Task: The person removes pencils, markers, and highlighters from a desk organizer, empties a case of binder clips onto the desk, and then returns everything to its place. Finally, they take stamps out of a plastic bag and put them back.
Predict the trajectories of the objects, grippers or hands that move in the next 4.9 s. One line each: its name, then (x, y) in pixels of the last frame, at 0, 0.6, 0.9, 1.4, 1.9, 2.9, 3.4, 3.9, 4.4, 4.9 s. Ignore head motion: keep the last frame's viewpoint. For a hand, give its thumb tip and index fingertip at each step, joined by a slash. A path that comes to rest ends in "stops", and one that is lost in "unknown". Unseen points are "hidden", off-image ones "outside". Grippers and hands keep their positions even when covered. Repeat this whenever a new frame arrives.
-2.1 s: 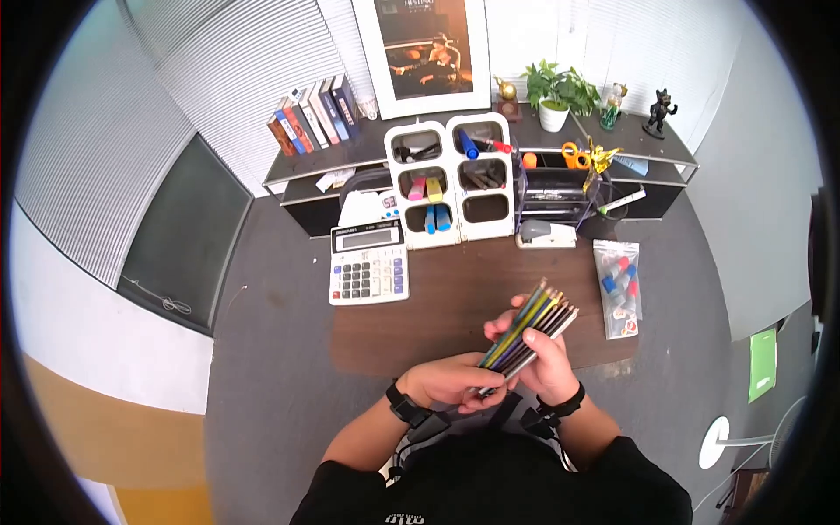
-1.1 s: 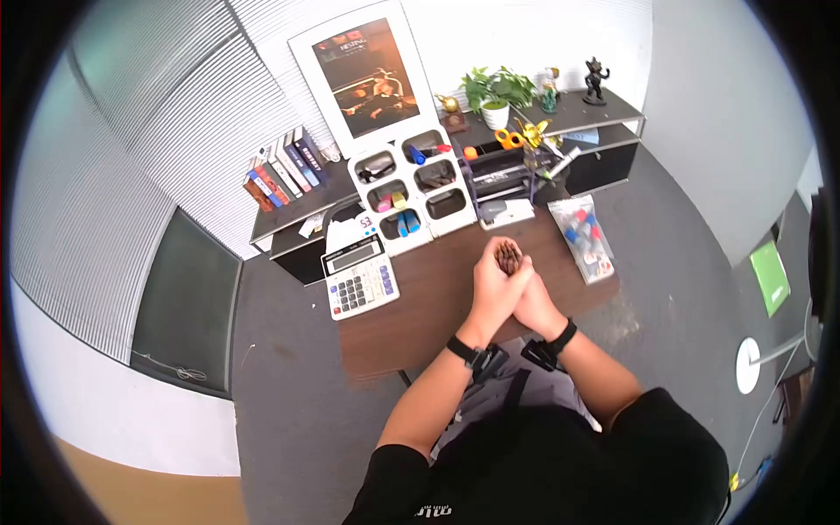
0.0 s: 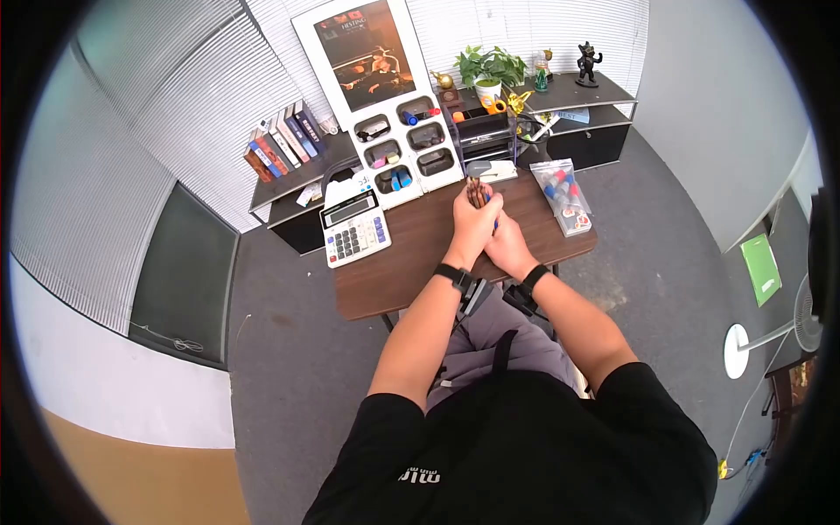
bunch of colored pencils: (482, 202) (434, 221) (435, 213) (437, 226) (425, 228) (445, 231) (438, 226) (436, 223) (427, 223) (431, 228)
bright blue pencil: hidden (445, 226) (444, 216) (453, 216) (435, 170) stops
dark olive pencil: hidden hidden hidden hidden hidden hidden hidden (452, 185) (434, 173) (434, 173)
gray pencil: hidden hidden hidden hidden hidden hidden (437, 222) (442, 278) hidden hidden
light orange pencil: hidden hidden hidden hidden hidden (458, 220) (445, 210) (442, 211) (424, 211) (426, 213)
pink pencil: hidden hidden hidden hidden hidden hidden hidden (430, 211) (439, 225) (444, 230)
left hand: (496, 195)/(490, 197) (429, 204)/(438, 208) (442, 204)/(450, 208) (435, 209)/(443, 205) (418, 214)/(432, 205) (445, 216)/(460, 207) (426, 209)/(442, 198) (417, 207)/(435, 200) (413, 207)/(418, 201) (418, 210)/(425, 202)
right hand: (476, 226)/(479, 207) (450, 244)/(448, 217) (445, 232)/(447, 207) (466, 220)/(468, 226) (437, 173)/(432, 176) (461, 252)/(465, 247) (471, 229)/(467, 227) (469, 204)/(463, 202) (445, 233)/(453, 227) (475, 343)/(471, 333)

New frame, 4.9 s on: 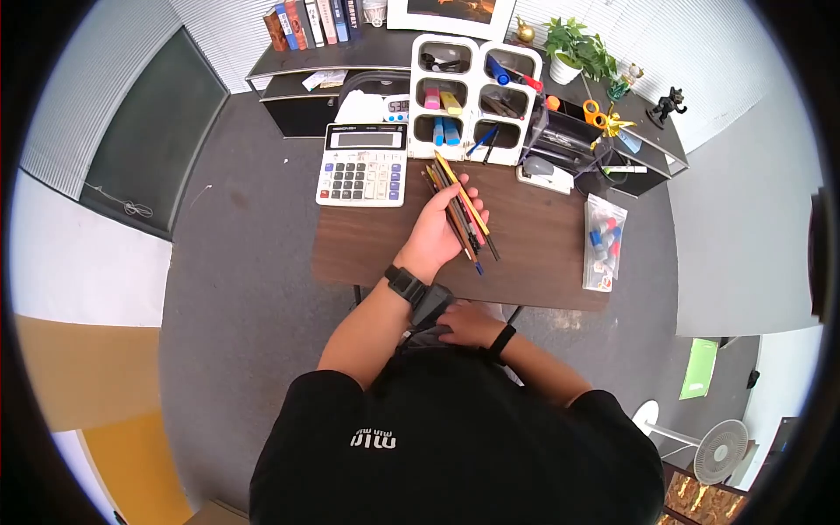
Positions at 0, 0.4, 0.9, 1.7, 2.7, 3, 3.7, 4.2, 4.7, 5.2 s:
gray pencil: hidden hidden hidden (519, 169) (511, 151) (511, 151) hidden hidden hidden hidden
light orange pencil: (462, 193) (466, 195) (472, 198) (467, 205) (477, 195) (511, 175) (497, 138) stops
black pencil: hidden hidden hidden hidden hidden (472, 235) (476, 231) (476, 207) (493, 207) (529, 211)
pink pencil: (472, 223) (474, 225) (475, 227) hidden (464, 205) (465, 203) (466, 203) (465, 203) (465, 200) (483, 213)
left hand: (455, 184)/(465, 178) (454, 183)/(469, 180) (464, 183)/(476, 182) (461, 187)/(476, 189) (459, 188)/(475, 182) (458, 187)/(475, 182) (460, 187)/(479, 182) (459, 187)/(473, 181) (460, 190)/(473, 182) (481, 206)/(495, 198)
right hand: (442, 336)/(442, 322) (424, 343)/(428, 334) (424, 350)/(420, 339) (528, 184)/(536, 172) (483, 248)/(485, 231) (514, 233)/(518, 215) (494, 172)/(496, 158) (476, 259)/(477, 233) (482, 257)/(489, 225) (506, 252)/(523, 215)

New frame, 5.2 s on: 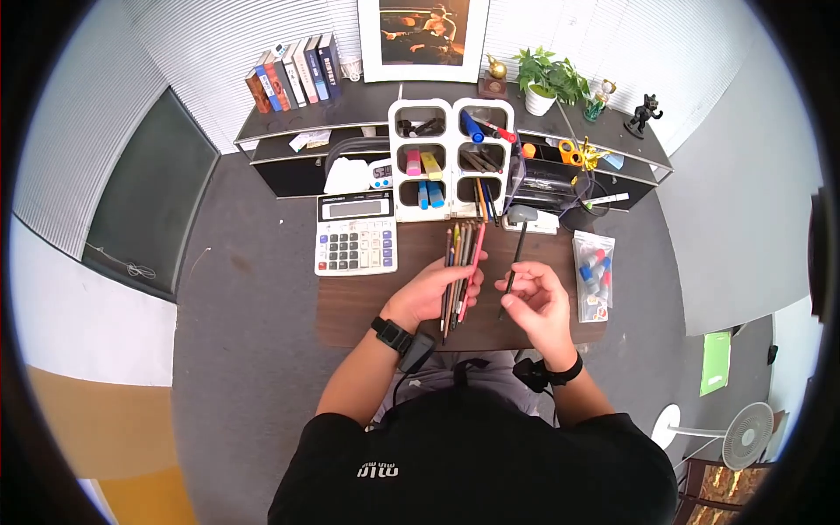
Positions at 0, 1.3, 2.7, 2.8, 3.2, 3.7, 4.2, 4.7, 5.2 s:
bunch of colored pencils: (459, 276) (454, 275) (452, 280) (452, 278) (452, 273) (449, 275) (444, 274) stops
black pencil: (514, 265) (487, 206) (464, 201) (464, 201) hidden hidden hidden hidden hidden
pink pencil: (472, 270) (468, 271) (472, 260) (472, 261) (485, 223) (471, 200) stops
dark red pencil: hidden hidden hidden hidden hidden hidden (458, 263) (490, 235) (477, 201)
left hand: (470, 264)/(483, 253) (467, 263)/(471, 259) (464, 262)/(477, 250) (460, 259)/(473, 249) (463, 257)/(472, 245) (458, 254)/(470, 252) (448, 250)/(460, 240) stops
right hand: (497, 306)/(510, 269) (490, 220)/(492, 200) (485, 316)/(483, 300) (487, 311)/(487, 297) (505, 262)/(505, 248) (477, 249)/(476, 233) (472, 314)/(471, 294) (504, 289)/(505, 273) (472, 263)/(470, 240)

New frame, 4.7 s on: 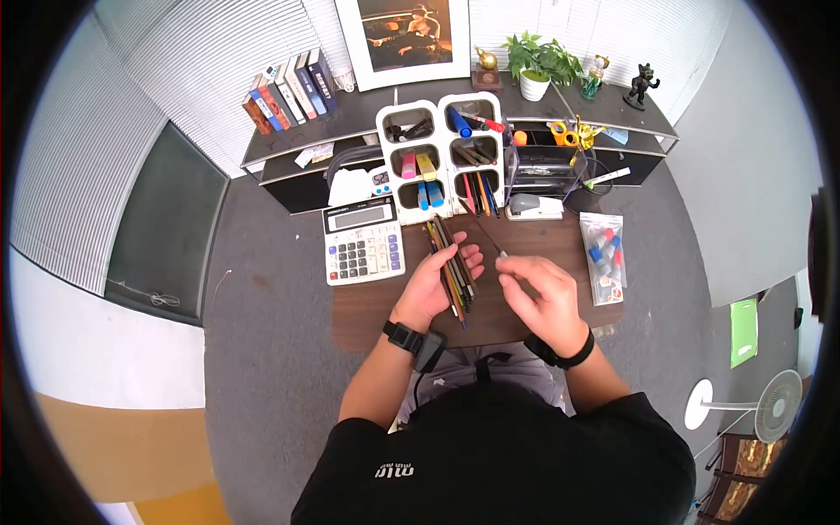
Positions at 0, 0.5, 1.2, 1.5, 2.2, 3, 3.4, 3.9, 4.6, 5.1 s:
dark red pencil: (482, 228) (471, 196) hidden hidden hidden hidden hidden hidden hidden hidden
brown pencil: hidden hidden (481, 253) (491, 199) (484, 196) hidden hidden hidden hidden hidden
dark pencil: hidden hidden hidden hidden (457, 262) (482, 193) hidden hidden hidden hidden
lemon yellow pencil: hidden hidden hidden hidden hidden (460, 262) (459, 258) (474, 267) (466, 195) (466, 195)
left hand: (451, 245)/(462, 235) (449, 245)/(462, 234) (445, 242)/(460, 230) (453, 245)/(470, 234) (453, 248)/(468, 235) (447, 243)/(467, 232) (450, 245)/(464, 230) (465, 258)/(484, 239) (450, 245)/(468, 231) (447, 243)/(464, 230)
right hand: (504, 280)/(503, 264) (473, 258)/(468, 235) (508, 288)/(505, 275) (507, 240)/(505, 222) (470, 309)/(467, 286) (478, 237)/(475, 206) (475, 303)/(469, 284) (489, 315)/(483, 304) (487, 237)/(478, 217) (480, 303)/(474, 288)

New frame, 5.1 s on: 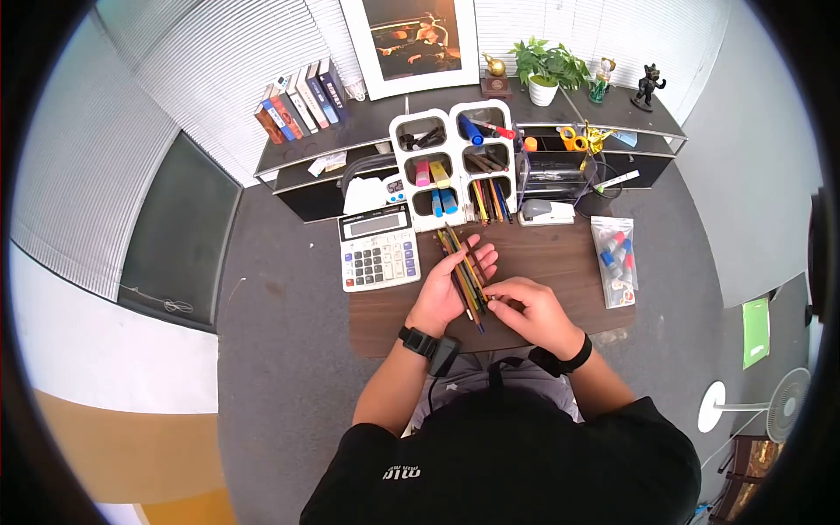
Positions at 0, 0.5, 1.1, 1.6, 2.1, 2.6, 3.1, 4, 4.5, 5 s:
dark brown pencil: (479, 268) (494, 207) hidden hidden hidden hidden hidden hidden hidden hidden
golden yellow pencil: (466, 262) (472, 267) (473, 266) (497, 249) (497, 199) (497, 199) (497, 199) (497, 199) hidden hidden
black pencil with white band: hidden hidden hidden hidden hidden (469, 273) (511, 238) (503, 212) stops
dark green pencil: hidden hidden hidden (471, 266) (470, 265) (469, 264) (477, 274) (472, 266) (499, 206) (498, 202)
lime green pencil: hidden hidden hidden hidden hidden hidden (472, 284) (466, 277) (462, 269) (464, 269)
right hand: (494, 307)/(488, 292) (505, 241)/(499, 222) (489, 309)/(482, 290) (524, 294)/(516, 283) (513, 249)/(508, 228) (486, 306)/(481, 288) (525, 278)/(523, 259) (486, 310)/(479, 297) (513, 242)/(507, 228) (524, 259)/(528, 258)

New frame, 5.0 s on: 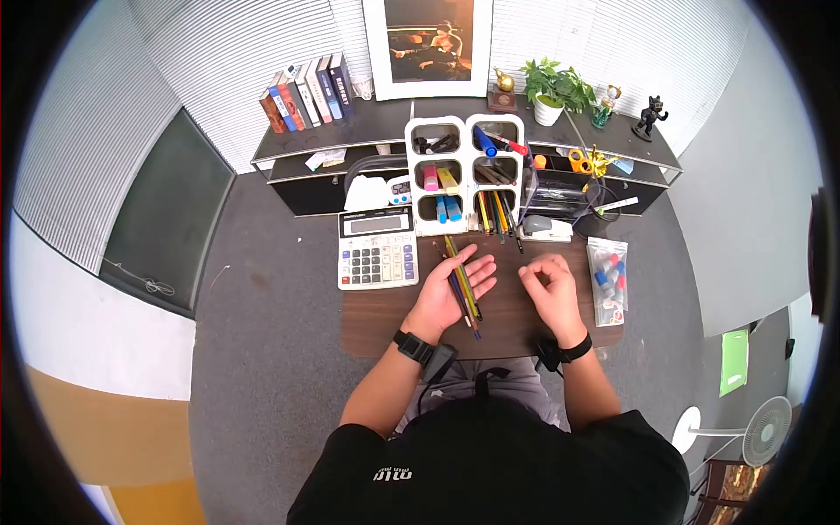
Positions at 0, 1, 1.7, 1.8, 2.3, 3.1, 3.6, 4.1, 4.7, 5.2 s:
bunch of colored pencils: (462, 285) (460, 288) (465, 289) (465, 288) (457, 292) (461, 290) (455, 290) (480, 288) (468, 282) (472, 301)
dark pencil: (472, 291) (471, 279) (505, 215) (507, 215) hidden hidden hidden hidden hidden hidden
lime green pencil: (463, 277) (463, 274) (471, 273) (471, 272) (471, 270) (483, 213) stops
reddish brown pencil: hidden hidden (470, 295) (471, 295) (463, 290) (467, 287) (474, 275) (488, 226) (496, 214) (496, 214)
navy blue pencil: hidden hidden (462, 299) (462, 300) (461, 298) (461, 298) (460, 296) (484, 290) (469, 285) (482, 289)
left hand: (458, 255)/(476, 246) (455, 254)/(475, 246) (448, 250)/(474, 248) (448, 250)/(474, 248) (445, 249)/(477, 249) (447, 249)/(473, 248) (442, 248)/(474, 248) (443, 246)/(477, 251) stops
right hand: (525, 272)/(528, 271) (486, 312)/(481, 295) (508, 251)/(507, 234) (505, 260)/(503, 244) (483, 314)/(478, 297) (497, 267)/(496, 239) (488, 326)/(482, 309) (496, 258)/(495, 231) (479, 334)/(473, 315) (496, 328)/(491, 315)

